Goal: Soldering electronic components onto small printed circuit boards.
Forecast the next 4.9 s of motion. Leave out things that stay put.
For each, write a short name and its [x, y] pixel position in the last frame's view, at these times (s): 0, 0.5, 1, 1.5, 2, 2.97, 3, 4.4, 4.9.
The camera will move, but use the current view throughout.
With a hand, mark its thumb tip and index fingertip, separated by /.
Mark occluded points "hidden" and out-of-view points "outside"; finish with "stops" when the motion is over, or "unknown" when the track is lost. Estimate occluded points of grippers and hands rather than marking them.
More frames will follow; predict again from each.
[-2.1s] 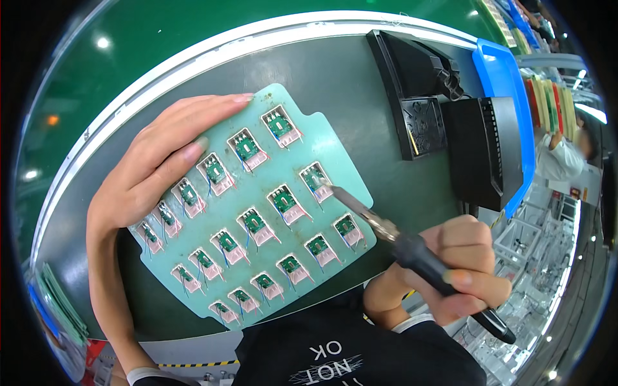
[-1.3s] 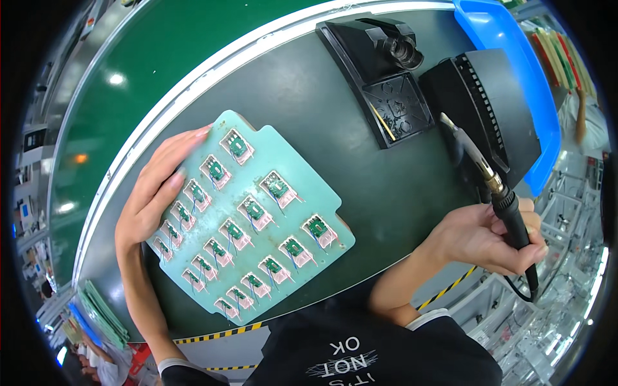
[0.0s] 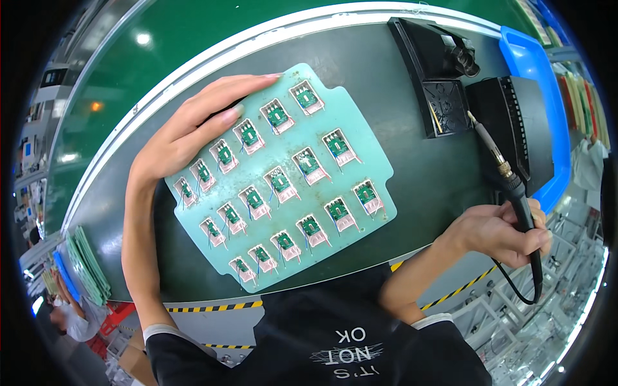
mint green slotted cover plate: [278, 181] [284, 191] [283, 195] [273, 196] [274, 191] [280, 197] [280, 197] [270, 209] [260, 184]
cream and red fixture tray of circuit boards: [278, 181] [284, 191] [283, 195] [273, 196] [275, 191] [279, 197] [279, 197] [262, 202] [268, 186]
left hand: [235, 115]/[268, 83] [250, 119]/[285, 88] [253, 119]/[288, 88] [175, 104]/[202, 77] [196, 258]/[203, 220] [193, 232]/[214, 210] [194, 231]/[214, 210] [215, 264]/[216, 236] [193, 226]/[204, 197]
right hand: [549, 229]/[523, 228] [556, 233]/[536, 235] [553, 230]/[536, 230] [555, 222]/[530, 228] [552, 223]/[528, 224] [557, 219]/[533, 226] [558, 220]/[534, 226] [548, 223]/[520, 219] [551, 236]/[526, 233]

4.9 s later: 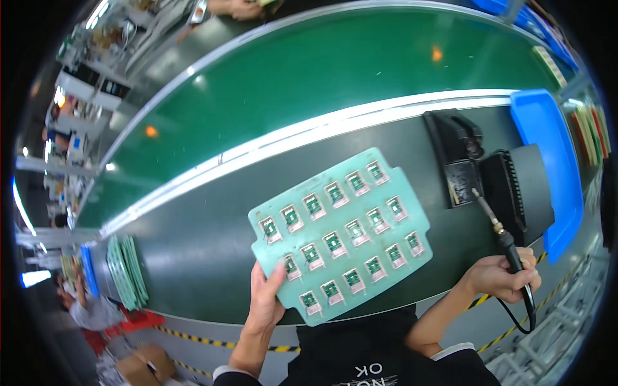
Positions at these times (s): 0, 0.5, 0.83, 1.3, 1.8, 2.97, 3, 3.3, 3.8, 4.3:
black-handled soldering iron: [505, 239] [519, 271] [520, 273] [516, 264] [512, 256] [514, 232] [515, 234] [491, 239] [496, 237] [499, 238]
mint green slotted cover plate: [340, 237] [322, 143] [310, 49] [342, 44] [331, 38] [126, 261] [125, 257] [122, 267] stops
cream and red fixture tray of circuit boards: [340, 237] [339, 156] [328, 51] [362, 47] [369, 48] stops
green-covered fixture tray of circuit boards: hidden outside outside outside outside outside outside outside outside [271, 175]
left hand: [281, 262]/[285, 240] [264, 179]/[277, 157] [296, 68]/[303, 59] [347, 67]/[369, 80] [337, 56]/[352, 63] [130, 282]/[142, 296] [129, 280]/[140, 294] [114, 288]/[121, 294] [168, 219]/[180, 214] [210, 184]/[208, 163]
right hand: [536, 270]/[519, 270] [533, 289]/[523, 283] [530, 284]/[526, 274] [529, 273]/[521, 266] [531, 267]/[520, 265] [540, 250]/[527, 246] [540, 251]/[527, 248] [522, 252]/[502, 258] [524, 258]/[507, 260] [527, 254]/[510, 260]

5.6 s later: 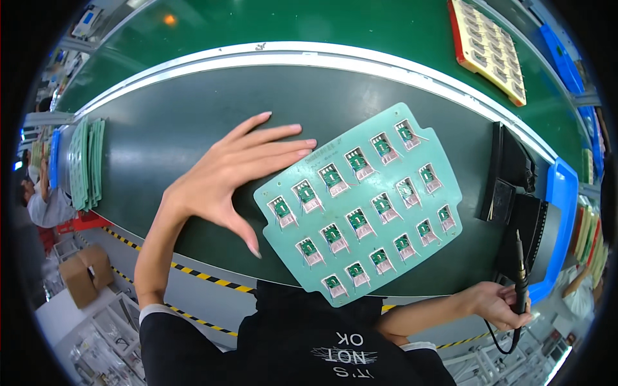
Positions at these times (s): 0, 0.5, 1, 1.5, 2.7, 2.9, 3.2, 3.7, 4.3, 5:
black-handled soldering iron: [521, 282] [522, 283] [520, 282] [517, 286] [511, 287] [510, 290] [507, 291] [505, 292] [506, 289] [509, 280]
left hand: [256, 264]/[308, 151] [271, 221]/[341, 143] [260, 224]/[334, 149] unknown
right hand: [532, 315]/[515, 306] [533, 323]/[519, 310] [532, 324]/[518, 310] [532, 322]/[507, 317] [526, 324]/[504, 317] [525, 327]/[506, 317] [521, 330]/[507, 315] [519, 331]/[512, 314] [520, 327]/[511, 313] [529, 318]/[509, 312]

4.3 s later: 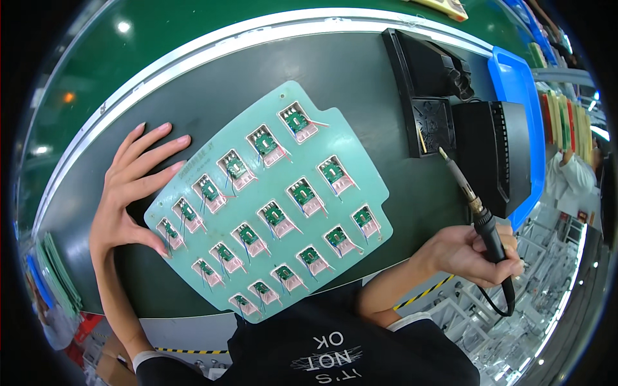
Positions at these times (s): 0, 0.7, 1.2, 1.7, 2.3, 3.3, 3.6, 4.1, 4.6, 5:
black-handled soldering iron: [484, 222] [484, 210] [487, 203] [489, 201] [487, 202] [482, 211] [479, 216] [476, 219] [476, 210] [472, 235]
green-covered fixture tray of circuit boards: [268, 205] [263, 215] [267, 216] [262, 219] [264, 214] [271, 204] stops
left hand: [171, 266]/[182, 164] [174, 264]/[182, 164] [174, 264]/[182, 158] [172, 254]/[168, 200] [165, 259]/[176, 157] unknown
right hand: [519, 263]/[501, 249] [526, 252]/[497, 248] [528, 247]/[503, 240] [531, 244]/[510, 239] [530, 245]/[504, 241] [524, 252]/[501, 244] [521, 256]/[500, 244] [520, 260]/[500, 245] [522, 255]/[500, 241] [510, 288]/[493, 266]

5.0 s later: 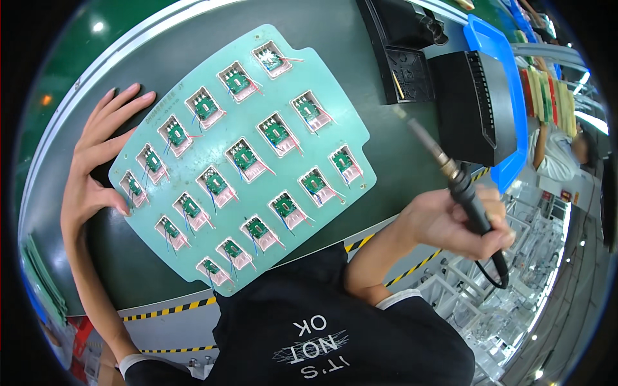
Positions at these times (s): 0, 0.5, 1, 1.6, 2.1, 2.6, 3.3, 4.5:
black-handled soldering iron: [461, 185] [434, 213] [445, 201] [409, 221] [397, 208] [391, 200] [436, 219] [465, 174]
green-covered fixture tray of circuit boards: [243, 159] [242, 160] [243, 158] [239, 133] [238, 129] [241, 128] [242, 130] [243, 148]
left hand: [137, 226]/[147, 128] [130, 246]/[139, 113] [236, 273]/[278, 271] [234, 240]/[260, 243] [231, 247]/[259, 244] [232, 240]/[260, 243] [233, 240]/[262, 240] [235, 263]/[260, 258]
right hand: [509, 241]/[486, 219] [482, 282]/[472, 238] [489, 271]/[479, 225] [481, 289]/[458, 244] [465, 277]/[452, 227] [461, 270]/[442, 222] [492, 281]/[475, 237] [516, 223]/[491, 196]

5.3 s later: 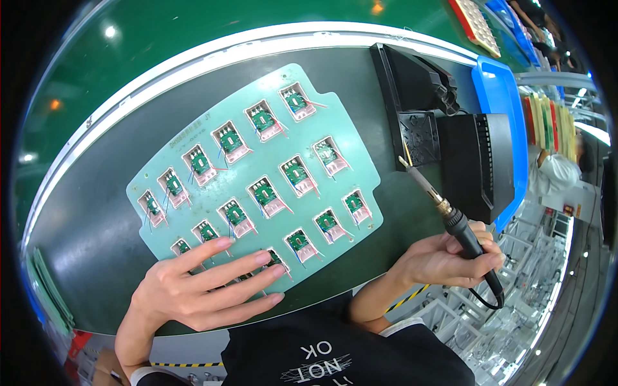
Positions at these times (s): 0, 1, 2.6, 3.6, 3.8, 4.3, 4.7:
black-handled soldering iron: [456, 222] [395, 211] [387, 209] [470, 227] [467, 233] [464, 289] [427, 293]
green-covered fixture tray of circuit boards: [257, 188] [257, 171] [259, 169] [241, 179] [228, 181] [206, 161] [167, 68]
left hand: [249, 296]/[272, 291] [242, 280]/[268, 277] [243, 277]/[269, 275] [128, 237]/[154, 215] [129, 232]/[153, 214] [113, 189]/[139, 162] [90, 123]/[109, 92]
right hand: [505, 263]/[476, 245] [464, 289]/[457, 230] [452, 280]/[441, 233] [500, 257]/[484, 250] [492, 256]/[479, 247] [472, 281]/[470, 277] [436, 285]/[434, 283]

